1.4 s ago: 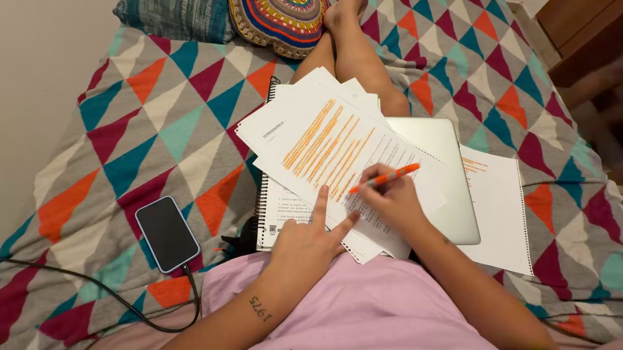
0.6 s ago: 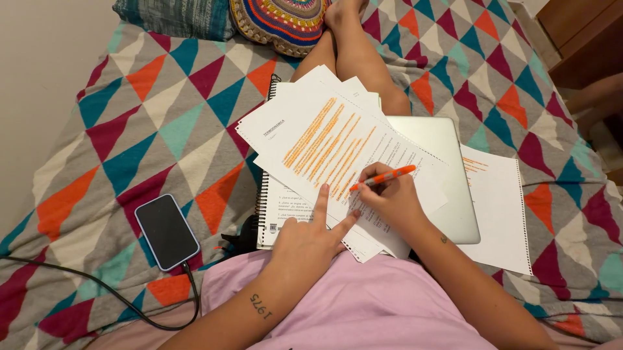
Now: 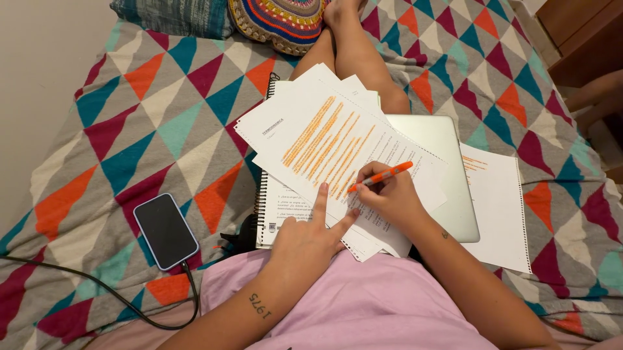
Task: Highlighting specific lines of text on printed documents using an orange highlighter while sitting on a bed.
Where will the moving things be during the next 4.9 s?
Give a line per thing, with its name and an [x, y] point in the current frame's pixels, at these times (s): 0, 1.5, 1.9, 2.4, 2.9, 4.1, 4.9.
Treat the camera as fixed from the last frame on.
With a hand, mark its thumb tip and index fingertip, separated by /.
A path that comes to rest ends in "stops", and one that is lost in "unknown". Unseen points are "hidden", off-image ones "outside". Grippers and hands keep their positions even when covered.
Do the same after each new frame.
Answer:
orange highlighter: [382, 176] [417, 131] [410, 133] [414, 129] [418, 137] [390, 168] [393, 164]
right hand: [363, 190]/[358, 188] [395, 138]/[391, 137] [389, 142]/[386, 142] [393, 137]/[390, 138] [395, 143]/[391, 140] [369, 176]/[368, 177] [369, 170]/[370, 172]

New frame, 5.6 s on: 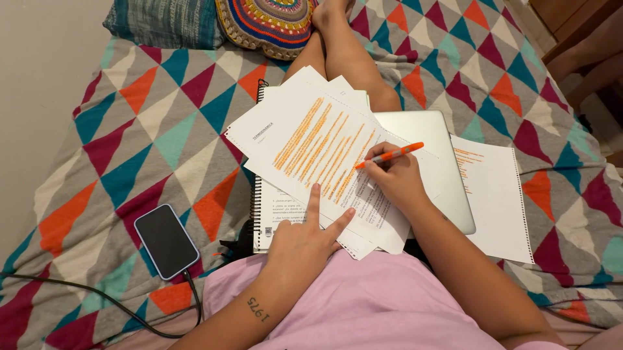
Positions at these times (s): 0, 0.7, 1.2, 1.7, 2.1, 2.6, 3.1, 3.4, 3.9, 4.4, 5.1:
orange highlighter: [389, 156] [414, 149] [383, 188] [380, 184] [389, 170] [393, 161] [401, 151] [403, 151] [408, 138] [406, 136] [413, 129]
right hand: [369, 163]/[367, 163] [389, 151]/[389, 152] [362, 197]/[361, 194] [360, 194]/[358, 193] [367, 179]/[366, 179] [371, 170]/[371, 169] [378, 159]/[377, 159] [380, 158]/[379, 158] [385, 145]/[384, 146] [387, 145]/[383, 145] [392, 135]/[389, 135]

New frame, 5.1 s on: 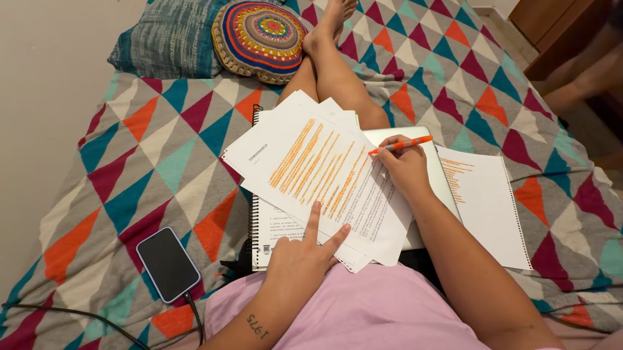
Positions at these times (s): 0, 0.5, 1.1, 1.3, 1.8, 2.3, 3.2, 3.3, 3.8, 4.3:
orange highlighter: [401, 145] [397, 162] [361, 206] [363, 200] [376, 184] [383, 174] [367, 202] [371, 199] [372, 194] [381, 181]
right hand: [382, 151]/[379, 151] [378, 172]/[374, 170] [347, 220]/[340, 218] [344, 214]/[343, 215] [356, 195]/[355, 198] [360, 183]/[360, 184] [348, 213]/[347, 210] [350, 209]/[351, 209] [352, 205]/[352, 205] [362, 192]/[361, 192]

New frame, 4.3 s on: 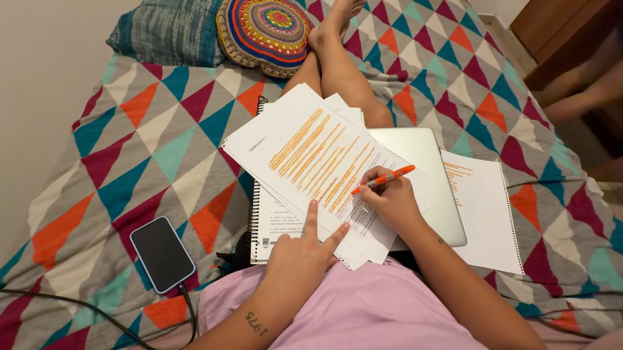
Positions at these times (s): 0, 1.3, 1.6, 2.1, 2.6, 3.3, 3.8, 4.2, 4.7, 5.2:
orange highlighter: [384, 179] [398, 163] [404, 156] [403, 157] [403, 147] [412, 155] [417, 149] [365, 195] [364, 199] [373, 192]
right hand: [364, 189]/[363, 189] [376, 171]/[376, 172] [383, 164]/[382, 164] [381, 163]/[380, 164] [382, 153]/[382, 153] [390, 157]/[389, 156] [395, 152]/[396, 150] [346, 206]/[347, 207] [345, 210]/[343, 208] [353, 201]/[351, 198]

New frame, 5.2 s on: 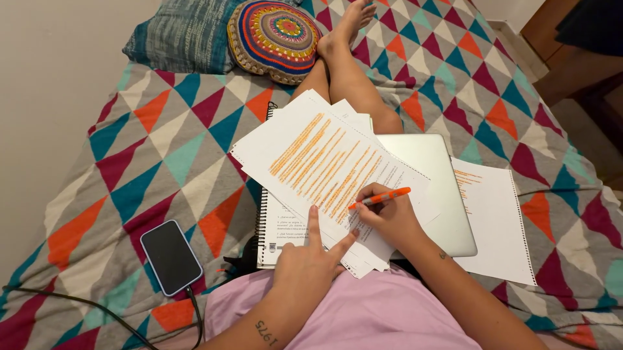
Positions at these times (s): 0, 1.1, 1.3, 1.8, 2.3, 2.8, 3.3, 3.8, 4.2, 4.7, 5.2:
orange highlighter: [381, 198] [399, 172] [401, 167] [412, 159] [417, 150] [416, 151] [370, 211] [378, 202] [391, 197] [371, 199] [374, 194]
right hand: [360, 207]/[358, 205] [377, 180]/[376, 180] [379, 174]/[379, 176] [390, 163]/[388, 164] [395, 155]/[394, 155] [395, 154]/[395, 154] [350, 222]/[349, 221] [356, 212]/[356, 212] [367, 205]/[367, 206] [352, 210]/[352, 210] [354, 205]/[354, 203]

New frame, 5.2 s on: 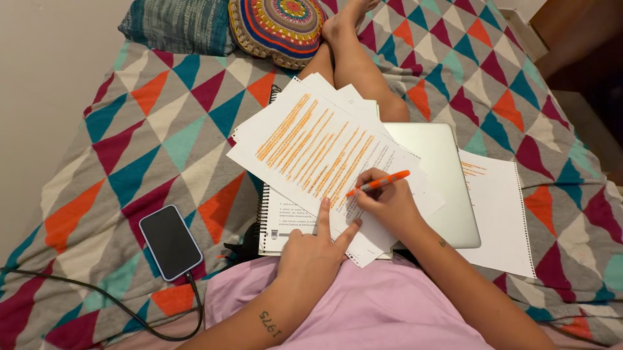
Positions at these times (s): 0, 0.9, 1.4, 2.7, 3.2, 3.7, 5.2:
orange highlighter: [379, 183] [384, 173] [400, 151] [420, 132] [376, 187] [368, 199] [386, 177]
right hand: [358, 194]/[358, 192] [362, 180]/[365, 182] [378, 157]/[378, 159] [399, 135]/[397, 135] [361, 200]/[353, 197] [348, 211]/[345, 209] [364, 184]/[364, 184]

